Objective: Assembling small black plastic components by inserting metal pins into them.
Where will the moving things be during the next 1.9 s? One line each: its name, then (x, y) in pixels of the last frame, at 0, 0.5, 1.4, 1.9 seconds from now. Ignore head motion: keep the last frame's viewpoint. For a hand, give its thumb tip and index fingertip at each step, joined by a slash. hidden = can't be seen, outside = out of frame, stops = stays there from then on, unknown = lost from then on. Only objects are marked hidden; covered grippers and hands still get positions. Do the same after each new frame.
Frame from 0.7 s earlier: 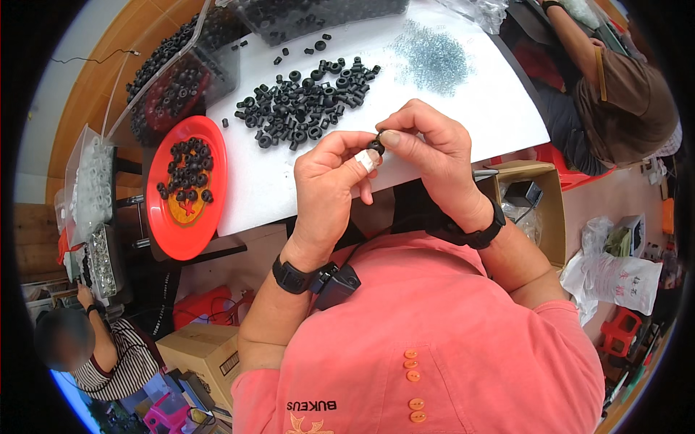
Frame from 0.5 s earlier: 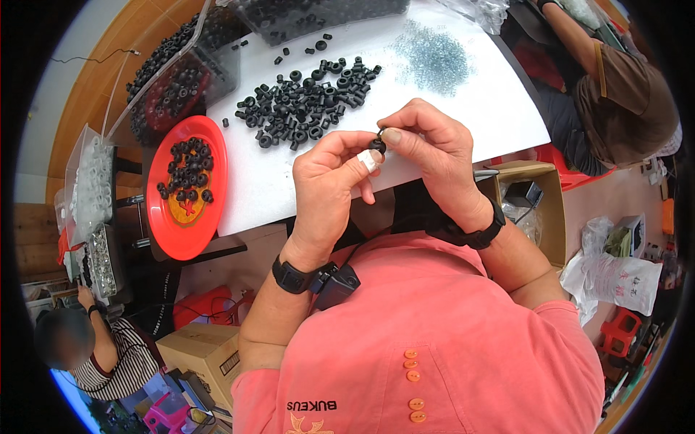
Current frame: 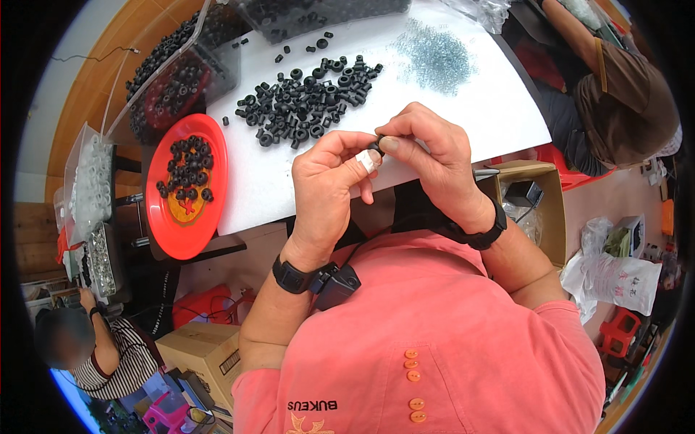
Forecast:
right hand: (386, 143)/(386, 136) (391, 142)/(387, 134) (394, 152)/(399, 145) (391, 145)/(391, 138)

